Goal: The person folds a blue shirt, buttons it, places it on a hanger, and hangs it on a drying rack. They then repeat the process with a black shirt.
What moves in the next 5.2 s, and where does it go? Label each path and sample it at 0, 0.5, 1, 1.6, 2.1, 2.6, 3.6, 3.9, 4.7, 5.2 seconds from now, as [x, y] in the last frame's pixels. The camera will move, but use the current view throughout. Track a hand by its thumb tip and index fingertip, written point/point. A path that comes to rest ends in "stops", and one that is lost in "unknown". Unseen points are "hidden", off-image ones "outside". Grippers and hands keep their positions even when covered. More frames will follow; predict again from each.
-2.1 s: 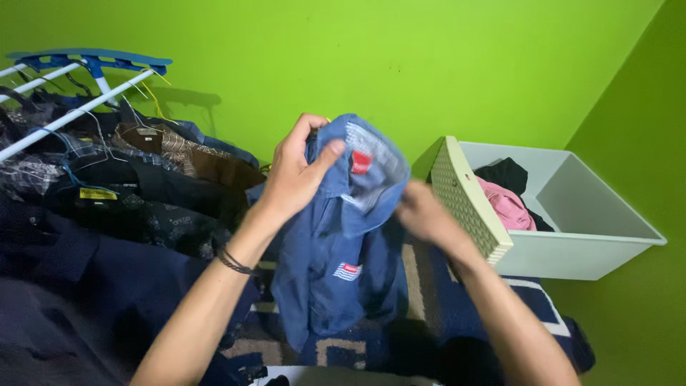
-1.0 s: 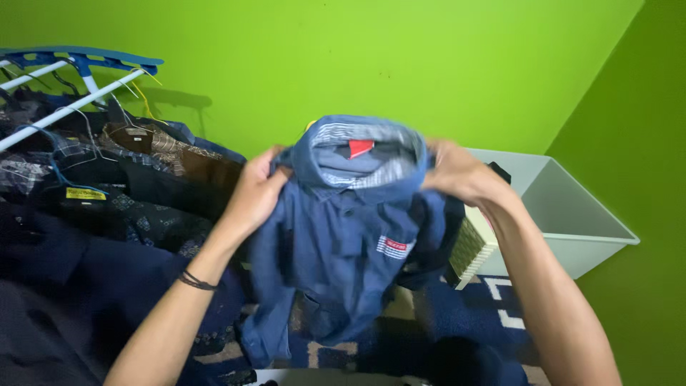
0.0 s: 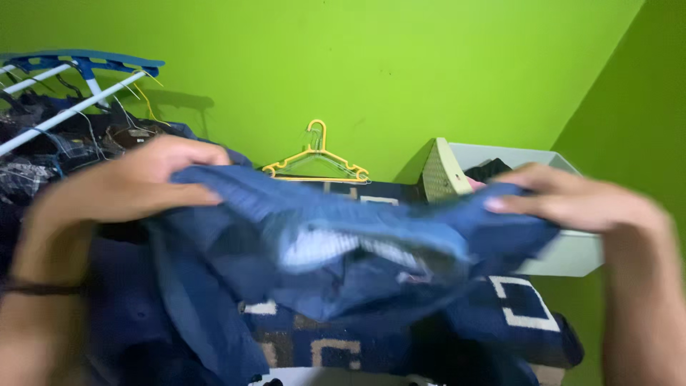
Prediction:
blue button-up shirt: [343, 263] [357, 265] [340, 270] [341, 273] [340, 274] [338, 275] [338, 285] [333, 284] [349, 288] [342, 281]
left hand: [212, 201]/[225, 189] [266, 145]/[265, 156] [279, 171]/[274, 174] [289, 198]/[286, 197] [291, 202]/[281, 200] [321, 213]/[327, 199] [450, 278]/[436, 259] [453, 280]/[440, 259] [368, 261]/[366, 245] [319, 251]/[310, 229]
right hand: [497, 205]/[489, 207] [445, 152]/[456, 156] [407, 182]/[414, 185] [391, 207]/[399, 206] [390, 207]/[400, 210] [400, 231]/[414, 217] [446, 305]/[474, 307] [457, 317]/[462, 315] [489, 278]/[489, 274] [337, 255]/[343, 236]

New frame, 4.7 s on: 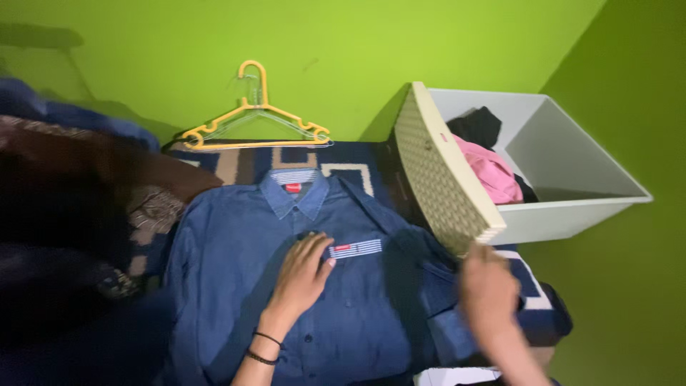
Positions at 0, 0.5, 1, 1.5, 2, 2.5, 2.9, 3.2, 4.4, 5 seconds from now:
blue button-up shirt: [316, 284] [306, 281] [306, 281] [305, 274] [302, 274] [300, 275] [303, 282] stops
left hand: [333, 262]/[331, 242] [274, 250]/[260, 223] [235, 226]/[210, 206] [200, 238]/[183, 218] [169, 253]/[159, 248] [134, 237]/[111, 220] [225, 235]/[223, 210] [245, 223]/[234, 204] [327, 215]/[325, 199] [330, 223]/[320, 199]
right hand: [476, 266]/[476, 260] [296, 254]/[302, 227] [331, 221]/[348, 198] [362, 201]/[374, 185] [250, 243]/[261, 213] [249, 245]/[259, 213] [254, 229]/[253, 206] [250, 222]/[257, 199] [329, 230]/[328, 205] [381, 207]/[378, 190]

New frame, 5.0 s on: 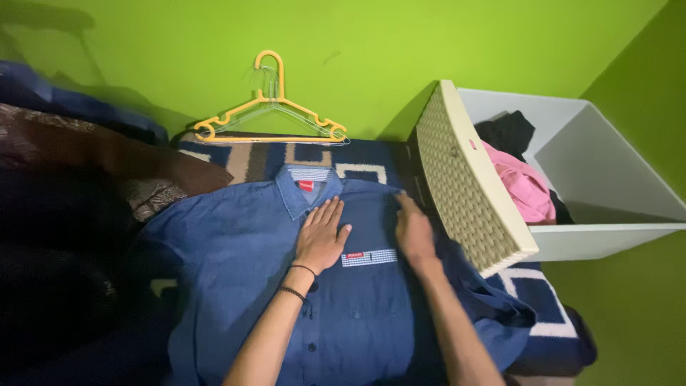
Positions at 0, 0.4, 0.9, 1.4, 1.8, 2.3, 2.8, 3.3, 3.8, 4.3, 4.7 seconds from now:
left hand: [348, 226]/[339, 200] [351, 228]/[342, 202] [358, 271]/[353, 242] [233, 279]/[218, 253] [279, 285]/[269, 261] [333, 297]/[324, 268] [217, 304]/[199, 283] [329, 317]/[319, 285] [223, 304]/[205, 282] [292, 265]/[285, 242] [303, 239]/[288, 215]
right hand: [402, 213]/[400, 196] [374, 267]/[387, 241] [360, 275]/[367, 248] [354, 274]/[365, 247] [348, 269]/[353, 246] [394, 290]/[410, 266] [398, 293]/[418, 270] [342, 312]/[349, 280] [397, 291]/[419, 267] [313, 270]/[322, 241] [345, 237]/[357, 213]

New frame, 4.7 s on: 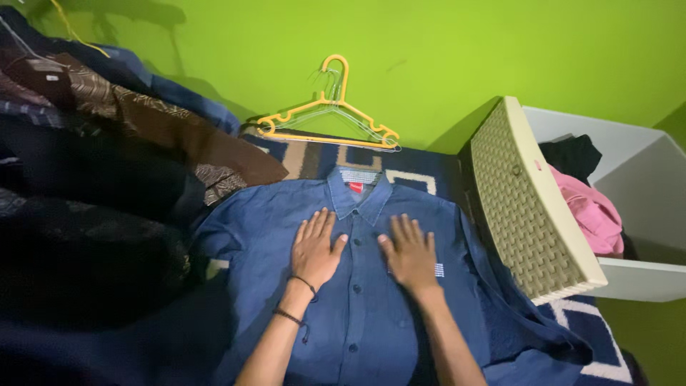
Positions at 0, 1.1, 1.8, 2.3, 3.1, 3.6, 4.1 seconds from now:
blue button-up shirt: [357, 284] [357, 257] [356, 260] stops
left hand: [343, 237]/[329, 212] [353, 211]/[358, 201] [358, 212]/[355, 206] [356, 208]/[357, 205] [357, 204]/[355, 203] stops
right hand: [384, 241]/[397, 218] [364, 210]/[365, 204] [363, 211]/[361, 205] [364, 215]/[361, 208] [357, 208]/[362, 205] [359, 212]/[359, 205] [356, 217]/[355, 208]

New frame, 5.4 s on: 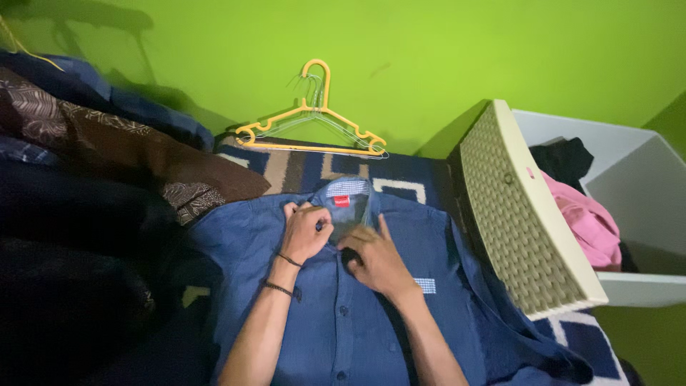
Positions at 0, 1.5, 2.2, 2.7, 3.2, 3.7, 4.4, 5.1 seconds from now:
blue button-up shirt: [343, 289] [342, 308] [342, 307] [341, 308] [342, 309] [344, 310] [343, 309] [344, 299]
left hand: [330, 225]/[327, 226] [341, 266]/[336, 263] [341, 262]/[338, 261] [339, 261]/[339, 258] [343, 262]/[339, 260] [342, 266]/[338, 262] [339, 259]/[337, 258] [311, 220]/[300, 195]
right hand: [355, 262]/[345, 247] [350, 267]/[347, 261] [352, 265]/[352, 264] [350, 267]/[353, 265] [355, 269]/[351, 253] [352, 268]/[348, 257] [354, 263]/[357, 257] [373, 232]/[385, 207]

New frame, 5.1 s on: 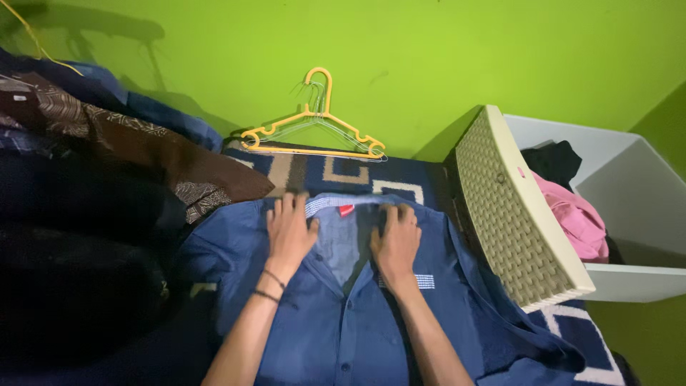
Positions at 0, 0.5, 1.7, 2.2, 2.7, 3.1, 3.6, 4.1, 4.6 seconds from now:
blue button-up shirt: [347, 295] [345, 279] [343, 260] stops
thin wire hanger: [316, 131] [316, 131] [316, 131] [316, 131] [315, 133] [314, 138] [324, 149] stops
left hand: [315, 219]/[305, 196] [313, 184]/[310, 183] stops
right hand: [375, 230]/[385, 206] [372, 195]/[380, 189] [337, 148]/[343, 134] [331, 141]/[335, 132] [334, 136]/[337, 134] [333, 133]/[335, 130] [342, 133]/[340, 130] [349, 143]/[349, 127] [330, 138]/[337, 135]

